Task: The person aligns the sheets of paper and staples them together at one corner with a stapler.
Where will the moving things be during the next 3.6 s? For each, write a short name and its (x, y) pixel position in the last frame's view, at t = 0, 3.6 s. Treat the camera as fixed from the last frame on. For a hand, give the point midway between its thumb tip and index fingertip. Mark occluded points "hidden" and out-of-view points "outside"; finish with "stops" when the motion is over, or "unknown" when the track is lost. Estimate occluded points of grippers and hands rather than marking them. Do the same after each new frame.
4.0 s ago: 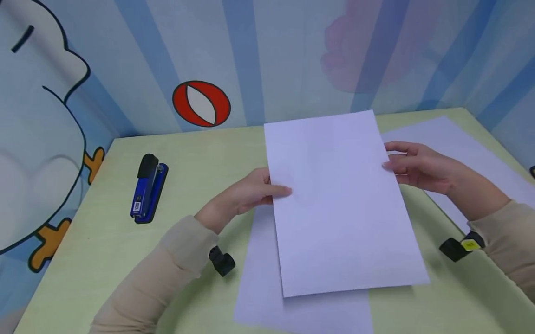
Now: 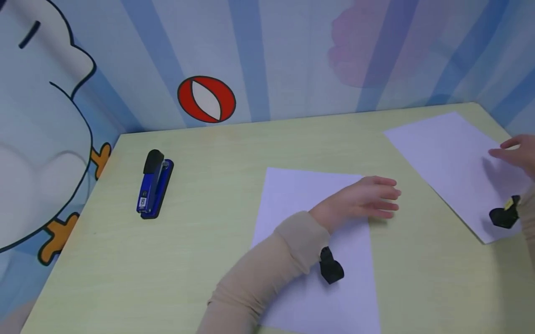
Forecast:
left hand: (385, 188) (380, 169)

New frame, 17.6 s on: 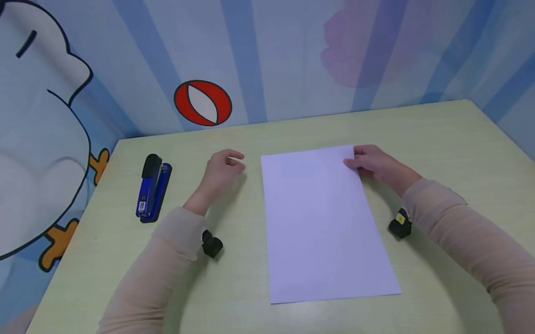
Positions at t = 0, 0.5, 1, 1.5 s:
left hand: (244, 162) (178, 159) (157, 170) (166, 175)

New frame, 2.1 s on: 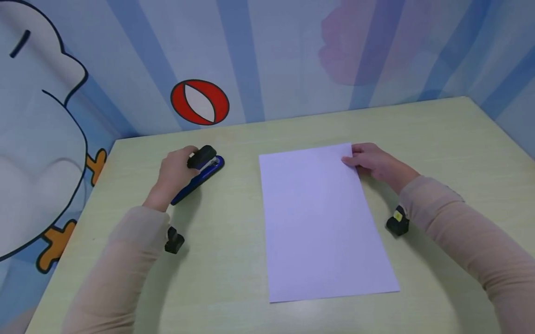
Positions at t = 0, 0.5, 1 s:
blue and black stapler: (196, 173) (223, 168) (238, 168)
left hand: (203, 161) (229, 159) (243, 160)

